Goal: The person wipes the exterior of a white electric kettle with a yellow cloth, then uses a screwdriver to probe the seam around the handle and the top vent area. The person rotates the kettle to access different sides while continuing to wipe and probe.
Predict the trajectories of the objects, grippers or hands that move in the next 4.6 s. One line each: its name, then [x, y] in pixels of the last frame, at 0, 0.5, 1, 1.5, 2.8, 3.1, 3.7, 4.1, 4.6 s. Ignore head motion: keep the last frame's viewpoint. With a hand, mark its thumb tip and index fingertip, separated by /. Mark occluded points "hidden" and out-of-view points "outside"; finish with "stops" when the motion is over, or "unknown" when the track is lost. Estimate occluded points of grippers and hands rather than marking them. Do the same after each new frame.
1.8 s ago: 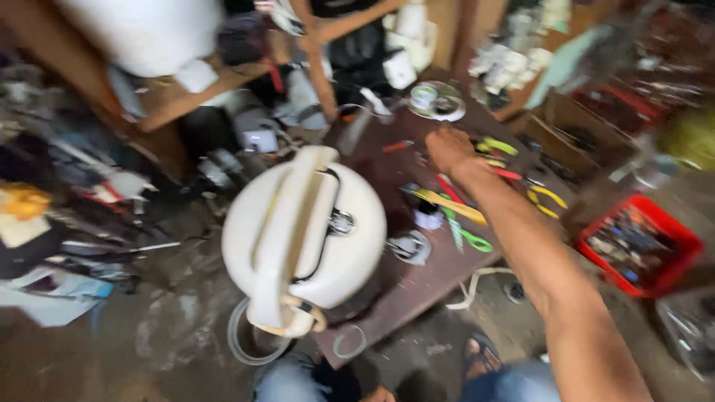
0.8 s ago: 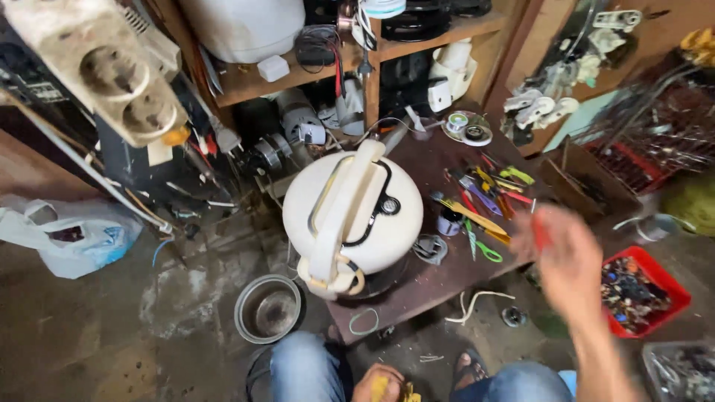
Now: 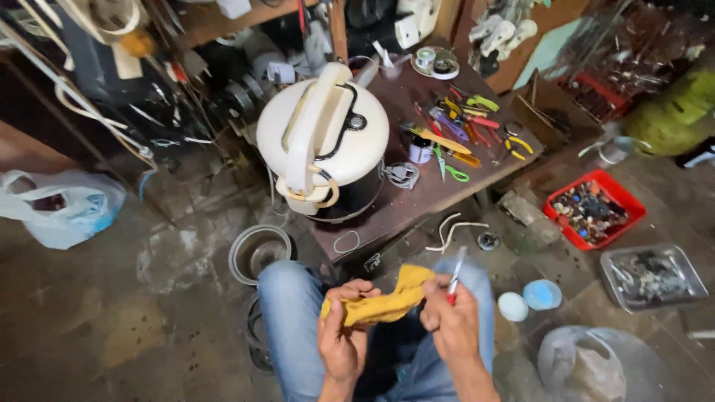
yellow cloth: [380, 301] [421, 277] [386, 266] [391, 264] [403, 254] [420, 244] [400, 242] [427, 231] [407, 238]
small red-handled screwdriver: [456, 279] [465, 268] [440, 275] [414, 285] hidden hidden hidden hidden hidden
left hand: [336, 303]/[355, 299] [415, 280]/[419, 281] [357, 244]/[375, 251] [374, 252]/[390, 244] [403, 257]/[397, 245] [403, 249]/[417, 239] [388, 234]/[405, 238] [406, 251]/[417, 235] [398, 248]/[402, 241]
right hand: [428, 284]/[432, 283] [432, 274]/[435, 271] [459, 248]/[424, 245] [415, 280]/[421, 296] [429, 266]/[426, 267] [423, 254]/[444, 228] [401, 245]/[403, 220] [426, 237]/[415, 244] [402, 238]/[400, 234]

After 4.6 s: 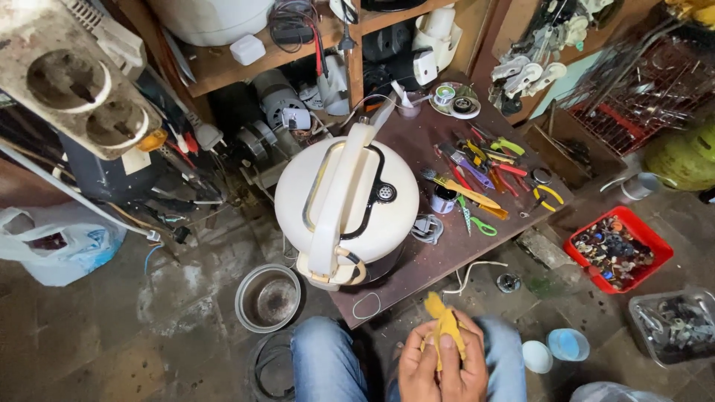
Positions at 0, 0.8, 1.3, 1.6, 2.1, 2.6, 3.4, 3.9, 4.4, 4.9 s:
yellow cloth: [445, 326] [437, 322] [430, 310] [426, 309] [413, 274] [409, 232] [410, 223] [406, 222] [408, 223] [403, 219]
small red-handled screwdriver: hidden hidden hidden hidden [430, 294] [426, 241] [427, 230] [422, 229] [423, 231] [419, 227]
left hand: [433, 334]/[436, 323] [439, 350]/[418, 304] [429, 379]/[415, 298] [419, 369]/[414, 297] [391, 345]/[392, 273] [418, 313]/[396, 251] [442, 292]/[402, 240] [438, 293]/[397, 241] [441, 298]/[397, 243] [436, 300]/[396, 241]
right hand: [442, 333]/[439, 325] [439, 337]/[435, 318] [430, 315]/[430, 300] [427, 320]/[428, 301] [409, 296]/[408, 259] [414, 257]/[399, 223] [417, 241]/[398, 214] [412, 240]/[393, 216] [414, 240]/[399, 214] [408, 236]/[389, 214]

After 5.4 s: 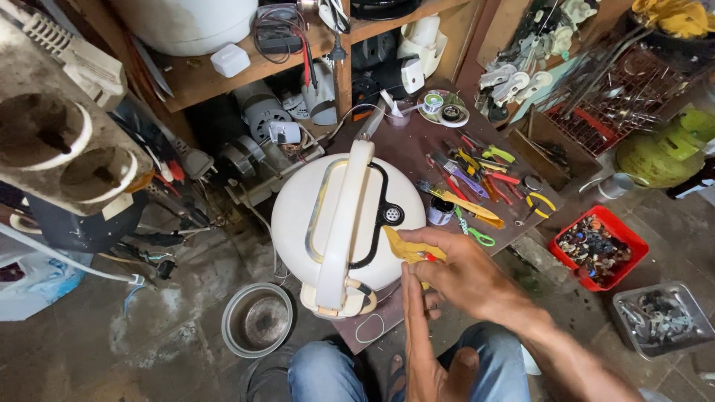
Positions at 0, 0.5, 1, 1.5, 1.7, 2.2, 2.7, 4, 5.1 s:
yellow cloth: [410, 248] [412, 246] [410, 245] [414, 247] [411, 244] [430, 254] [414, 249] [402, 284] [395, 286]
small red-handled screwdriver: [428, 257] [429, 254] [429, 251] [430, 255] [430, 251] [447, 264] [433, 258] [423, 290] [417, 290]
left hand: [468, 344]/[405, 271] [469, 348]/[408, 271] [473, 344]/[410, 271] [474, 352]/[413, 276] [476, 351]/[419, 274] [493, 356]/[433, 279] [481, 354]/[421, 275] [487, 401]/[414, 313] [483, 401]/[411, 317]
right hand: [418, 265]/[400, 238] [416, 265]/[397, 239] [411, 266]/[396, 237] [414, 268]/[400, 237] [417, 268]/[394, 239] [429, 273]/[414, 239] [418, 269]/[399, 238] [415, 303]/[388, 271] [412, 306]/[381, 275]

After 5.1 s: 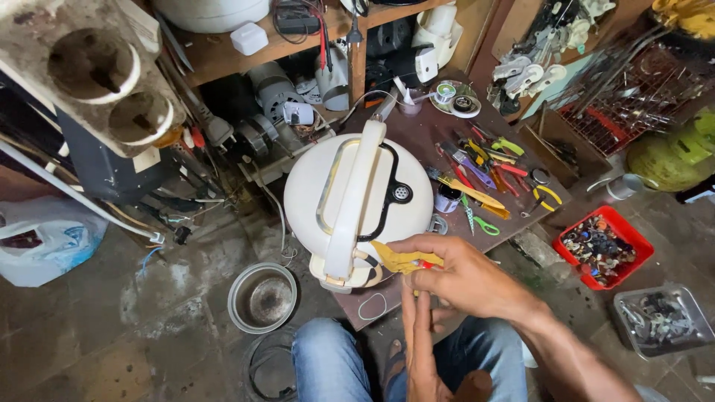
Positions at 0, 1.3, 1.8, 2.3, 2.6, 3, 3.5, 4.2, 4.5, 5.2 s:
yellow cloth: [402, 259] [480, 333] [511, 371] [513, 372] [518, 375] [509, 364] [420, 270] [400, 253] stops
small red-handled screwdriver: [423, 264] [494, 351] [532, 371] [535, 374] [518, 353] [493, 323] [457, 279] [436, 254] [433, 246] [434, 236]
left hand: [483, 362]/[417, 287] [479, 346]/[466, 319] [485, 358]/[489, 361] [484, 360]/[480, 360] [517, 369]/[513, 368] [501, 377]/[501, 362] [488, 360]/[457, 313] [490, 348]/[455, 298] [488, 349]/[452, 298] [486, 348]/[448, 298]
right hand: [419, 278]/[389, 249] [489, 340]/[476, 312] [525, 380]/[514, 341] [530, 379]/[525, 338] [538, 377]/[515, 359] [514, 356]/[494, 347] [437, 278]/[426, 266] [417, 258]/[406, 246] [412, 253]/[404, 242] [412, 248]/[403, 244]

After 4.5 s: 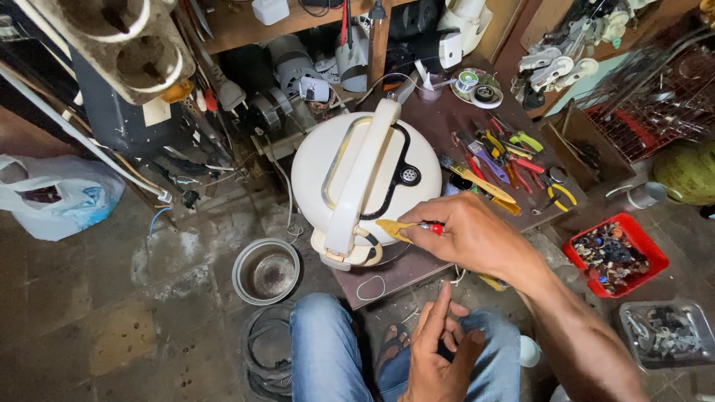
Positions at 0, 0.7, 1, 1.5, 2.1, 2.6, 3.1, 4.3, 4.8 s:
yellow cloth: [394, 230] [397, 225] [395, 226] [381, 227] [387, 228] [392, 228] [404, 225] [505, 301] [476, 311]
small red-handled screwdriver: [430, 227] [431, 216] [430, 218] [415, 222] [419, 222] [425, 223] [436, 219] hidden hidden
left hand: [475, 333]/[444, 280] [473, 332]/[440, 280] [476, 336]/[441, 282] [478, 344]/[442, 287] [477, 346]/[441, 289] [485, 349]/[449, 291] [488, 355]/[452, 295] [300, 255]/[301, 242] [330, 323]/[323, 302]
right hand: [408, 231]/[402, 220] [408, 226]/[400, 222] [407, 226]/[398, 225] [394, 227]/[389, 227] [396, 227]/[396, 232] [400, 227]/[399, 231] [412, 228]/[409, 231] [508, 286]/[505, 271] [485, 296]/[485, 294]

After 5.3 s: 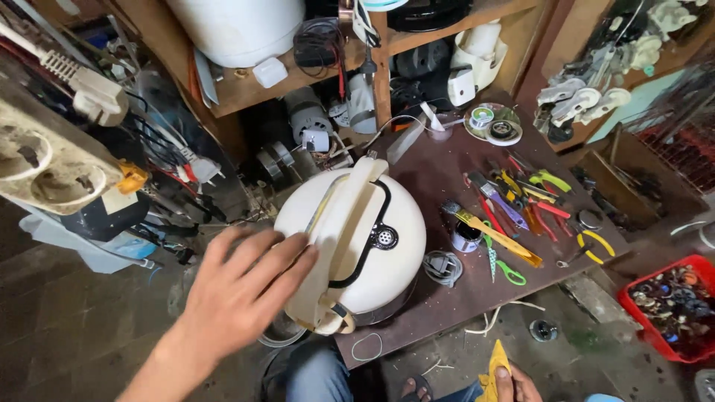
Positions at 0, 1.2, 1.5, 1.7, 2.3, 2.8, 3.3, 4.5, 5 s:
white and black electric kettle (cooker): [350, 246] [333, 251] [324, 242] [314, 229] [298, 172] [317, 196] [341, 230] [358, 267] [363, 275]
yellow cloth: [494, 374] [496, 388] [496, 387] [495, 386] [491, 384] [493, 386] [495, 387] [496, 390] [505, 393]
left hand: [292, 266]/[308, 249] [306, 239]/[306, 227] [296, 219]/[291, 211] [308, 211]/[288, 194] [302, 139]/[273, 120] [328, 163]/[302, 154] [356, 206]/[326, 187] [370, 242]/[346, 231] [364, 243]/[329, 230]
right hand: [502, 363]/[504, 364] [510, 374]/[510, 364] [510, 373]/[513, 364] [510, 372]/[512, 364] [506, 371]/[509, 363] [508, 372]/[511, 364] [510, 374]/[513, 364] [512, 377]/[515, 366] [523, 381]/[525, 374]

